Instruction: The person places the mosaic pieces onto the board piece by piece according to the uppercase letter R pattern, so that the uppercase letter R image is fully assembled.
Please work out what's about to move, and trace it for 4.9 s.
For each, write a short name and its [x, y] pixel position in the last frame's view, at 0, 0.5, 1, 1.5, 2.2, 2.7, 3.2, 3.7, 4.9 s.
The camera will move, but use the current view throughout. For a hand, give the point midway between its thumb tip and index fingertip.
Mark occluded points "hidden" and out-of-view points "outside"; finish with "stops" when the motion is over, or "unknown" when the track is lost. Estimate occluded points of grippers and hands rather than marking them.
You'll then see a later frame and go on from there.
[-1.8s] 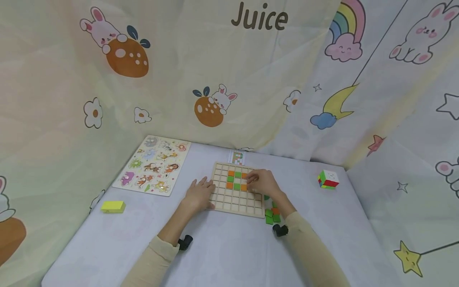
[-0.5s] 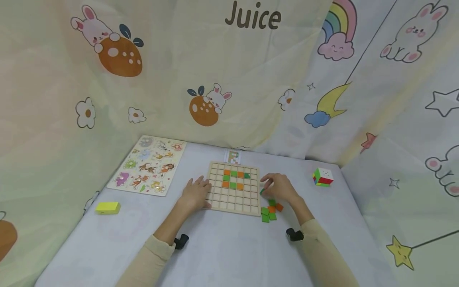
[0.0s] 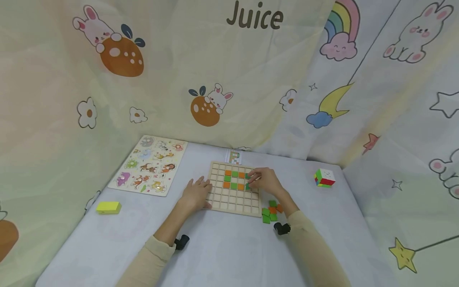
green square tile: [273, 203] [273, 203] [273, 203] [273, 203] [273, 203] [273, 203] [273, 203] [273, 203] [264, 187]
right hand: [250, 181] [247, 184] [249, 184] [246, 186] [245, 185] [247, 184] [256, 184] [268, 195] [267, 183]

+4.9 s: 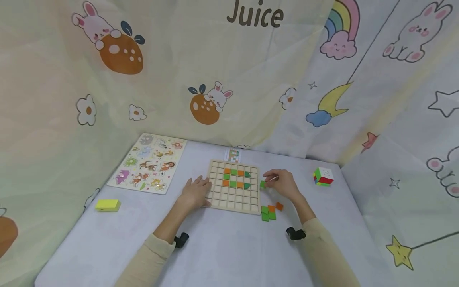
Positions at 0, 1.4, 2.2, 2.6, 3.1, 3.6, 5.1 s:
green square tile: [263, 185] [247, 180] stops
green square tile: [265, 210] [265, 210] [265, 210] [265, 210] [265, 206] [254, 191] [224, 190]
right hand: [266, 181] [250, 177] [262, 192] [265, 205] [264, 205] [256, 190] [227, 187]

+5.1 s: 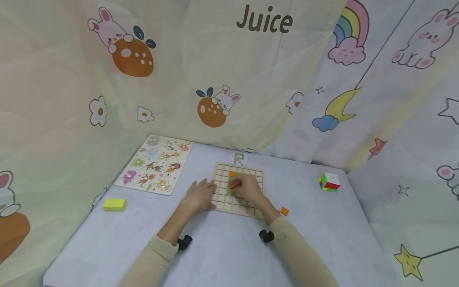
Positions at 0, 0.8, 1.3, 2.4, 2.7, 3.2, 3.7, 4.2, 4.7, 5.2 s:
orange square tile: [270, 214] [270, 214] [270, 214] [259, 205] [251, 203] [234, 196] [229, 199] stops
right hand: [232, 189] [251, 188] [266, 206] [259, 201] [251, 198] [236, 192] [230, 195] [242, 193] [264, 199] [271, 222]

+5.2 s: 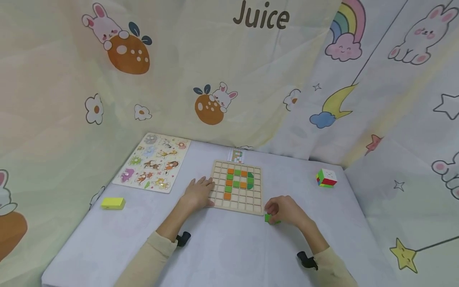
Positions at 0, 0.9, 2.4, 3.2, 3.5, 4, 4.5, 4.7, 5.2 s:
green square tile: [268, 218] [259, 213] [226, 203] stops
orange square tile: [282, 207] [282, 207] [282, 207] [282, 207] [282, 207] [282, 207] [281, 206] [275, 202] [258, 193]
right hand: [269, 218] [260, 209] [227, 199] [254, 192] [268, 198] [283, 207] [283, 204] [278, 198] [260, 189]

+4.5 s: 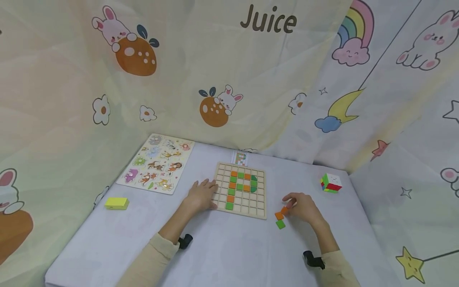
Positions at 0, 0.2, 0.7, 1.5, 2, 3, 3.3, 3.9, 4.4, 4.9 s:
orange square tile: [285, 210] [279, 206] [262, 196] [240, 193] stops
green square tile: [280, 224] [280, 224] [280, 224] [280, 224] [280, 224] [280, 224] [280, 224] [280, 222] [269, 214] [253, 204]
right hand: [286, 208] [282, 202] [264, 192] [241, 189] [241, 191] [277, 205] [281, 217] [281, 221] [271, 209] [255, 199]

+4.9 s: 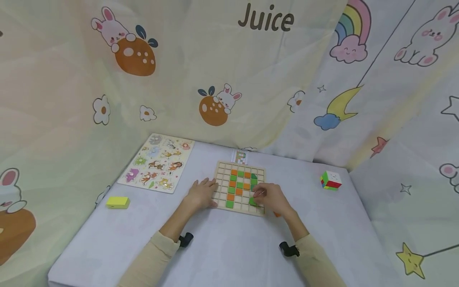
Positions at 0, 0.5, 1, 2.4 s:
right hand: [254, 197] [247, 195] [250, 195] [277, 204]

